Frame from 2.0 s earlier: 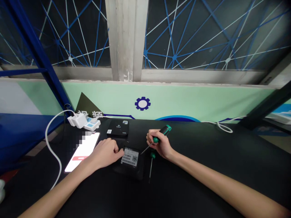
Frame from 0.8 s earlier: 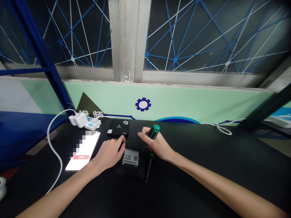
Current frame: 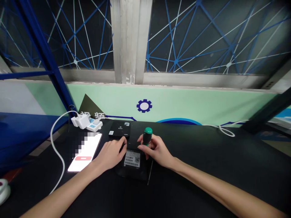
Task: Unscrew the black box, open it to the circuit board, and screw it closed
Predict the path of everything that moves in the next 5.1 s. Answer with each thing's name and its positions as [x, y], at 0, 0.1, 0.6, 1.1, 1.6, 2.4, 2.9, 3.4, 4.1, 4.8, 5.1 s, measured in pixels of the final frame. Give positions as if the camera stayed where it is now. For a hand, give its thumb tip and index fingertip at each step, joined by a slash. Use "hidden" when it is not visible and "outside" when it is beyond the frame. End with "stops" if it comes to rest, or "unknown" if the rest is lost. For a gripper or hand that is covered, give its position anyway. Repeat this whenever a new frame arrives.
right hand: [138, 146]/[139, 142] [138, 146]/[140, 139] [144, 146]/[140, 144] [141, 144]/[140, 142] [144, 140]/[142, 140] [144, 142]/[140, 139] [143, 146]/[140, 140] [141, 145]/[146, 149] [142, 145]/[141, 149] [140, 146]/[143, 147] [141, 145]/[144, 149]

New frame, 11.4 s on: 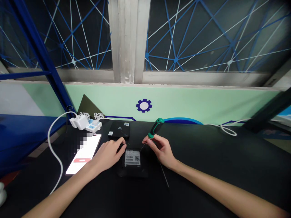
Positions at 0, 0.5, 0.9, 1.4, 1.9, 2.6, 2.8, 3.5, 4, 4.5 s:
large green-and-black screwdriver: [153, 132] [159, 141] [157, 145] [155, 146] [155, 147] [163, 142] [162, 140] [151, 159] stops
slim green-and-black screwdriver: [162, 168] [162, 168] [162, 168] [162, 168] [162, 168] [162, 168] [162, 168] [162, 168] [162, 168] [160, 160]
black box cover with white label: [133, 162] [133, 162] [133, 162] [133, 162] [133, 162] [133, 162] [133, 162] [132, 165] [132, 164] [128, 169]
left hand: [125, 144]/[124, 147] [125, 144]/[124, 148] [125, 145]/[124, 148] [128, 149]/[134, 144] [128, 149]/[134, 146] [125, 146]/[120, 147] [126, 147]/[116, 153] [127, 147]/[119, 152] [128, 149]/[121, 151] [130, 151]/[128, 150]
right hand: [147, 139]/[144, 142] [147, 139]/[144, 141] [153, 140]/[143, 144] [148, 142]/[145, 147] [148, 144]/[144, 149] [156, 134]/[156, 140] [153, 132]/[156, 140] [155, 154]/[147, 153] [157, 153]/[148, 152] [154, 148]/[153, 141]

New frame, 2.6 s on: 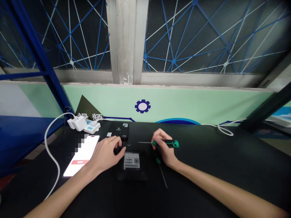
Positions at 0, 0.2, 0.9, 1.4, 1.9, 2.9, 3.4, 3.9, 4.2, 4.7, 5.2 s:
large green-and-black screwdriver: [161, 143] [160, 141] [149, 160] stops
slim green-and-black screwdriver: [158, 162] [158, 162] [158, 162] [158, 162] [158, 160] [154, 144] [149, 139] [149, 138] [151, 135] [152, 135] [153, 133]
black box cover with white label: [132, 165] [132, 165] [130, 166] [130, 166] [127, 170] [127, 170] [127, 170] [128, 169] [127, 167] [130, 167] [130, 167]
left hand: [123, 147]/[119, 149] [124, 148]/[114, 155] [126, 148]/[118, 153] [126, 150]/[119, 152] [128, 152]/[127, 152] [128, 143]/[126, 149] [126, 141]/[120, 151] [125, 144]/[122, 151] [126, 142]/[124, 148] [129, 151]/[129, 149] [128, 151]/[130, 150]
right hand: [155, 135]/[155, 141] [152, 133]/[155, 141] [153, 155]/[145, 154] [155, 154]/[146, 153] [152, 148]/[151, 141] [147, 132]/[147, 130] [151, 127]/[148, 129] [153, 128]/[151, 129] [156, 127]/[153, 127] [157, 127]/[154, 126] [158, 127]/[155, 124]

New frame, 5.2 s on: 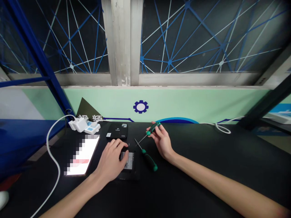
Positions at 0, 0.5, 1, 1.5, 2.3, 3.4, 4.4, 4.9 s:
slim green-and-black screwdriver: [149, 133] [146, 133] [144, 132] [143, 131] [145, 131] [141, 135] [148, 131] [153, 142]
right hand: [154, 126]/[152, 124] [152, 126]/[147, 121] [147, 127]/[140, 126] [146, 128]/[140, 128] [145, 128]/[142, 129] [140, 131]/[138, 132] [149, 127]/[147, 126] [147, 133]/[146, 127]

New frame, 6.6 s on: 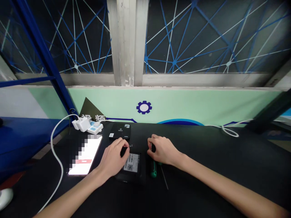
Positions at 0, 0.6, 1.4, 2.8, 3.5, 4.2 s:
black box cover with white label: [131, 167] [134, 166] [133, 166] [145, 144] [148, 140] [148, 140]
left hand: [127, 147]/[129, 149] [128, 145]/[129, 148] [121, 143]/[119, 149] [123, 148]/[119, 155] [121, 152]/[115, 159] [120, 152]/[114, 158]
right hand: [149, 149]/[151, 149] [151, 147]/[153, 146] [139, 190]/[133, 151] [148, 155]/[151, 141] [148, 146]/[156, 139] [148, 148]/[157, 140]

